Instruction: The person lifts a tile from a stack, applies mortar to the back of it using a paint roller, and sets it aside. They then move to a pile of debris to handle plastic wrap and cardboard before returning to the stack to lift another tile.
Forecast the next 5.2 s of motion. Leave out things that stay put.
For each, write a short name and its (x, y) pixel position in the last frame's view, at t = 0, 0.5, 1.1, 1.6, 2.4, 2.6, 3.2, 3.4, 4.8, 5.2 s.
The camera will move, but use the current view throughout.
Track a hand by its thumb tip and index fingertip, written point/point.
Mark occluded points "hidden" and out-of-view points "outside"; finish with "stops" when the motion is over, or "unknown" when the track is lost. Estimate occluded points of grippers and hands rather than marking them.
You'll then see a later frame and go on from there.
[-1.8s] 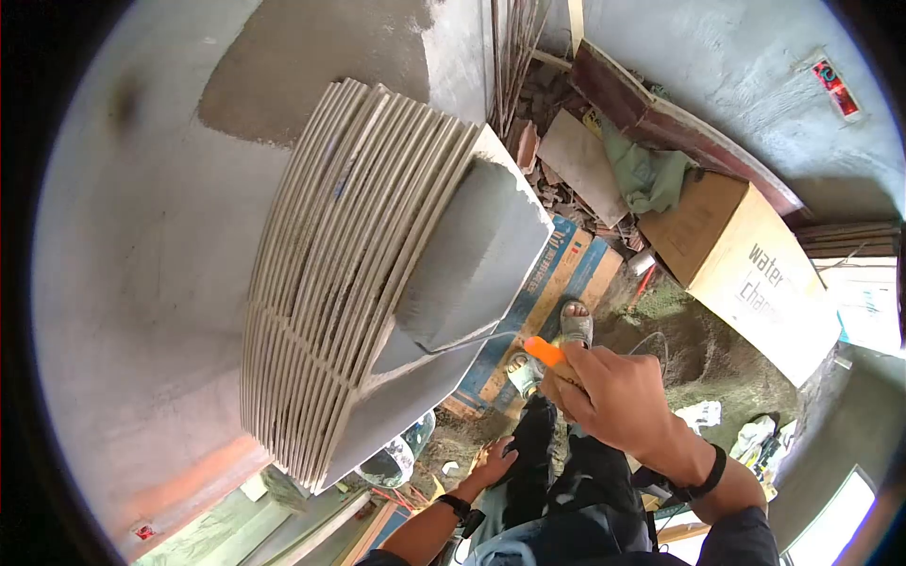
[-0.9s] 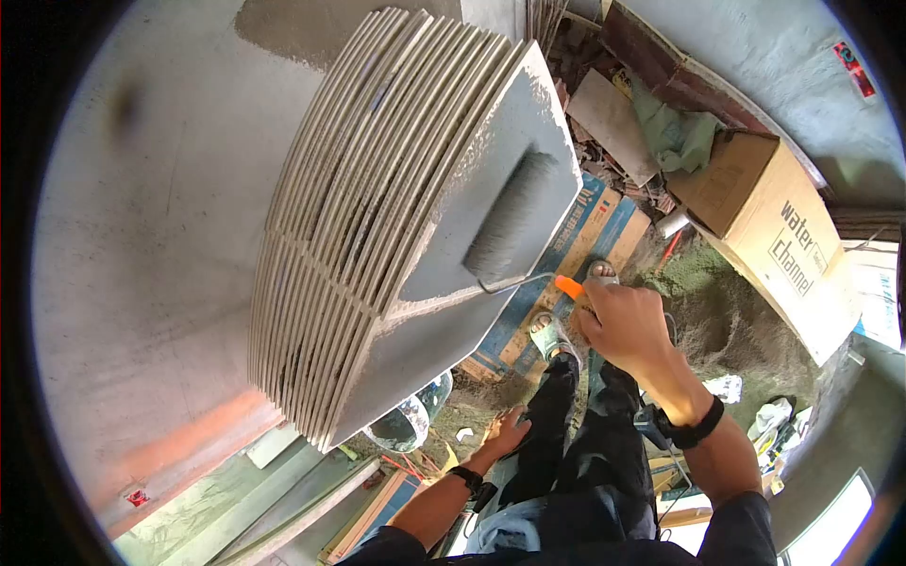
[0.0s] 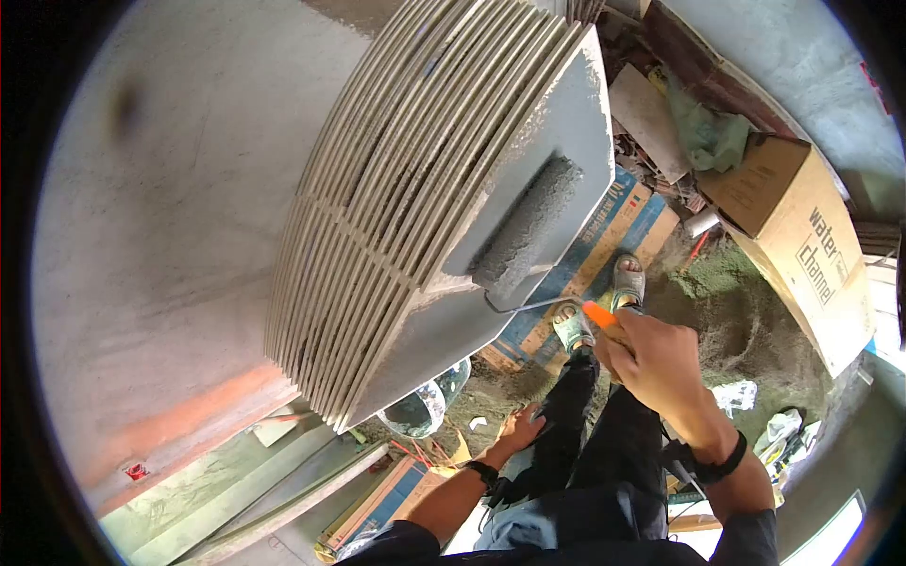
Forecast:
paint roller with orange handle: (521, 235) (500, 240) (533, 249) (550, 241) (579, 209) (591, 208) (597, 196) (599, 202) (590, 250) (570, 250)
left hand: (544, 417)/(537, 404) (542, 418)/(536, 401) (547, 421)/(542, 406) (548, 418)/(543, 404) (541, 407)/(536, 393) (550, 401)/(544, 389) (557, 377)/(550, 368) (558, 371)/(553, 362) (554, 417)/(548, 404) (574, 428)/(573, 415)
right hand: (615, 341)/(622, 328) (617, 375)/(621, 341) (596, 329)/(607, 324) (600, 313)/(610, 305) (626, 276)/(635, 265) (621, 256)/(628, 250) (630, 243)/(636, 233) (624, 239)/(627, 236) (611, 290)/(616, 282) (591, 285)/(598, 279)

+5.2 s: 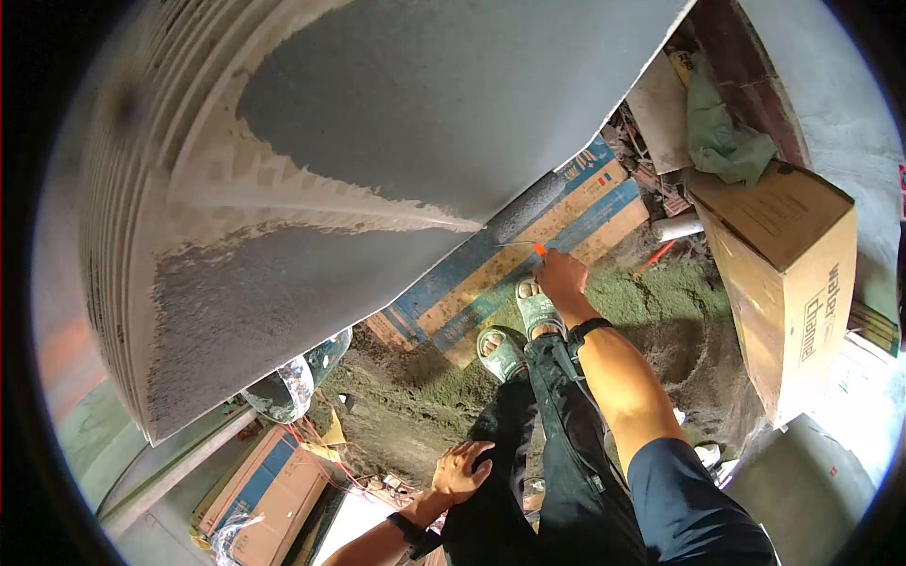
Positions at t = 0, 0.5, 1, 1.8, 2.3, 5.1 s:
paint roller with orange handle: (521, 212) (515, 215) (535, 343) (269, 490) (272, 416) outside
left hand: (491, 463)/(489, 444) (482, 456)/(484, 439) (510, 472)/(513, 454) (324, 509)/(337, 511) (313, 408)/(325, 411) outside
right hand: (539, 266)/(549, 260) (530, 264)/(540, 262) (583, 380)/(600, 370) (507, 536)/(506, 490) (578, 500)/(588, 466) outside

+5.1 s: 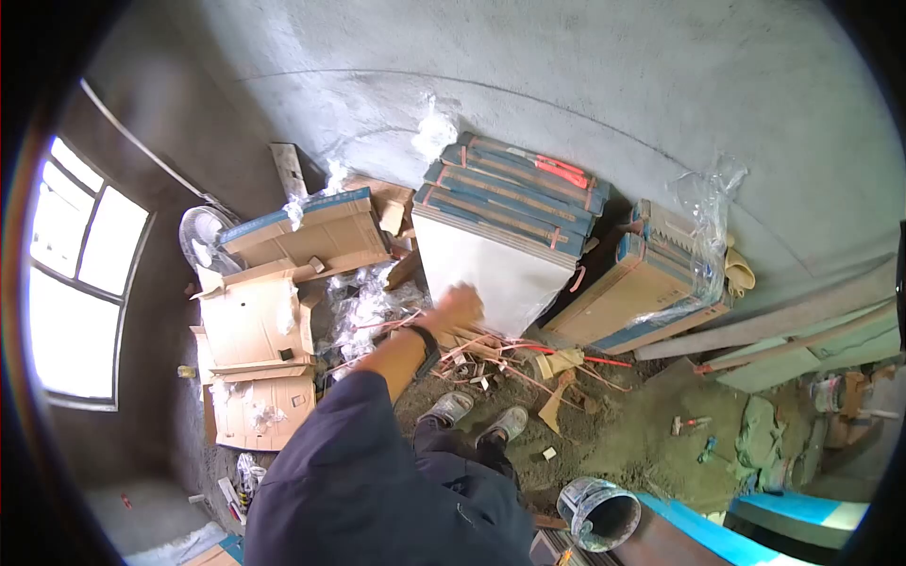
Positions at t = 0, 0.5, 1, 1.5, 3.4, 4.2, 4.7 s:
clear plastic wrap sheet: (512, 300) (512, 300) (512, 300) (496, 348) (245, 222) (304, 227) (393, 244)
left hand: (476, 315)/(472, 308) (546, 435)/(538, 439) (426, 409)/(420, 404) (422, 376)/(424, 370) (221, 203)/(229, 194) (289, 186)/(301, 149) (210, 221)/(207, 209)
right hand: (547, 564)/(545, 565) (586, 445)/(589, 441) (553, 311)/(569, 305) (492, 391)/(496, 393) (459, 311)/(470, 295) (278, 198)/(287, 177) (366, 235)/(355, 204)

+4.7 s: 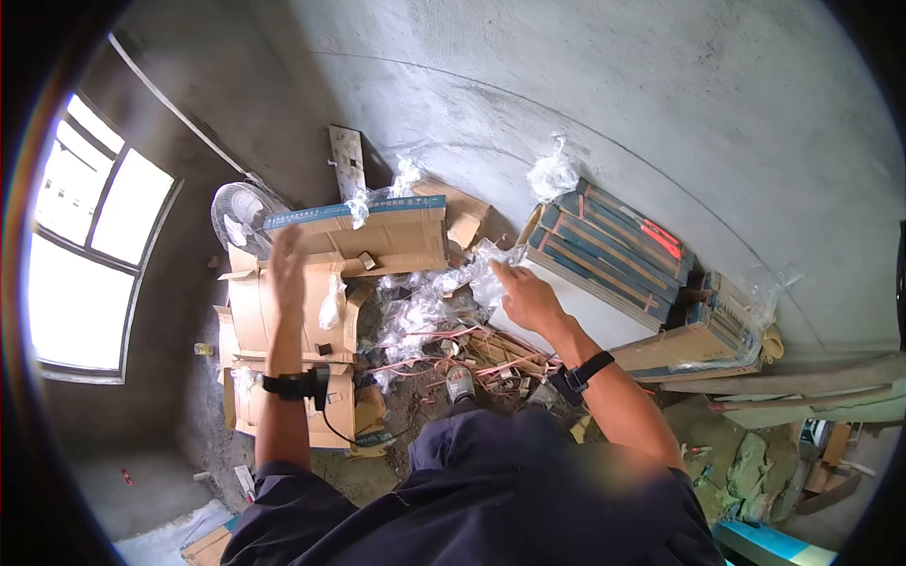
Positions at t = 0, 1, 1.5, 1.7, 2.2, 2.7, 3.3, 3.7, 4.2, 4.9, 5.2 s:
clear plastic wrap sheet: (486, 275) (380, 212) (324, 204) (372, 218) stops
large white tile: (583, 311) (583, 311) (583, 311) (566, 318) (550, 331) (539, 369) (539, 370) (545, 398) (535, 498) outside outside
left hand: (303, 246)/(294, 226) (343, 186)/(323, 152) (302, 252)/(293, 221) (285, 229)/(275, 204) (477, 287)/(469, 275) (484, 347)/(487, 348) (483, 347)/(481, 351) (483, 394)/(475, 397) (581, 558)/(578, 536) outside outside
right hand: (507, 294)/(497, 258) (624, 399)/(634, 375) (607, 343)/(621, 312) (604, 349)/(618, 317) (594, 380)/(606, 351) (607, 401)/(617, 397) (556, 371)/(537, 373) (550, 418)/(542, 413) (516, 557)/(514, 552) outside outside

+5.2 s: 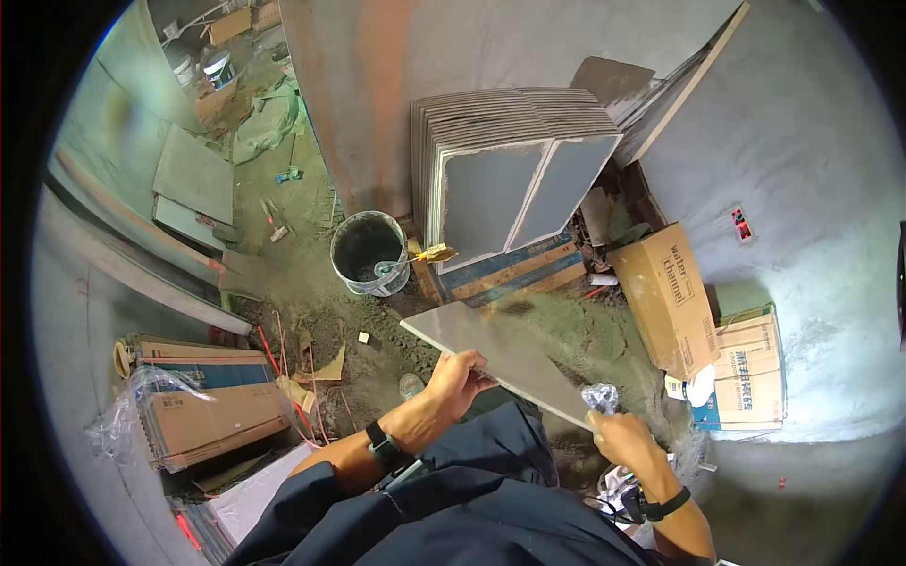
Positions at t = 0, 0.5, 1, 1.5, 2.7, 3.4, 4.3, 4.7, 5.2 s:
paint roller with orange handle: (408, 260) (408, 260) (408, 260) (408, 260) (408, 260) (408, 260) (398, 280) (402, 270) (402, 270)
large white tile: (498, 359) (522, 262) (535, 209) (522, 201) (508, 204) (513, 205) (518, 234) (516, 235) (520, 227)
left hand: (482, 358)/(484, 347) (512, 247)/(513, 244) (536, 197)/(533, 197) (521, 193)/(517, 193) (506, 189)/(498, 194) (514, 194)/(511, 194) (429, 278)/(427, 287) (426, 272)/(409, 280) (483, 224)/(487, 230)
right hand: (600, 435)/(598, 422) (623, 284)/(616, 279) (618, 201)/(614, 200) (591, 184)/(587, 184) (575, 186)/(572, 185) (584, 187)/(577, 188) (586, 184)/(575, 185) (586, 186)/(575, 186) (587, 199)/(579, 206)

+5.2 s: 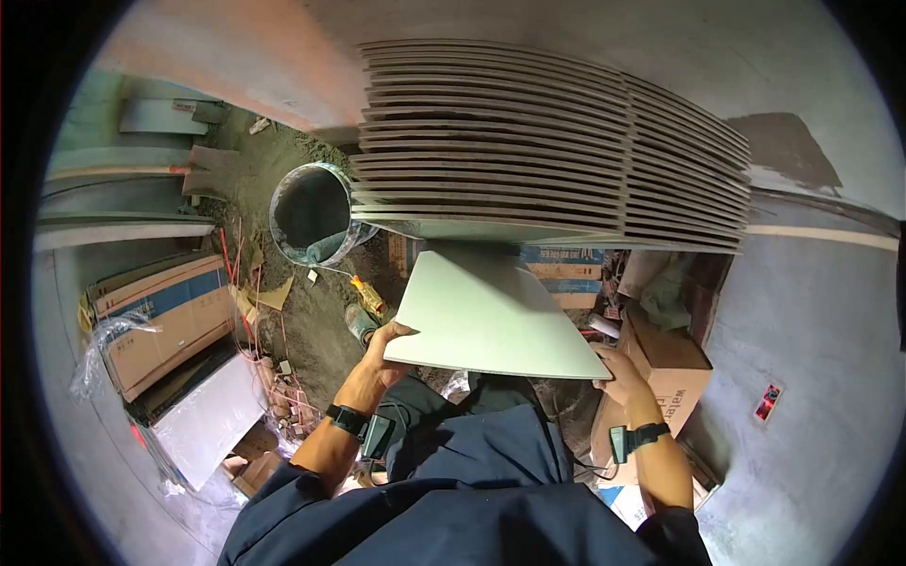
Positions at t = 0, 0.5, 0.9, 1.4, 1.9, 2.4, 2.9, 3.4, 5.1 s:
large white tile: (484, 320) (479, 328) (475, 321) (477, 318) (476, 314) (473, 309) (495, 274) (488, 252) hidden
left hand: (408, 330)/(421, 322) (387, 349)/(402, 338) (383, 339)/(399, 330) (381, 339)/(395, 333) (387, 331)/(401, 322) (383, 317)/(396, 310) (370, 269)/(376, 274) (371, 223)/(378, 238) unknown
right hand: (594, 361)/(581, 352) (588, 361)/(574, 349) (584, 352)/(571, 340) (585, 345)/(573, 338) (589, 335)/(584, 334) (590, 323)/(583, 323) (610, 274)/(594, 270) (605, 235)/(594, 244) unknown

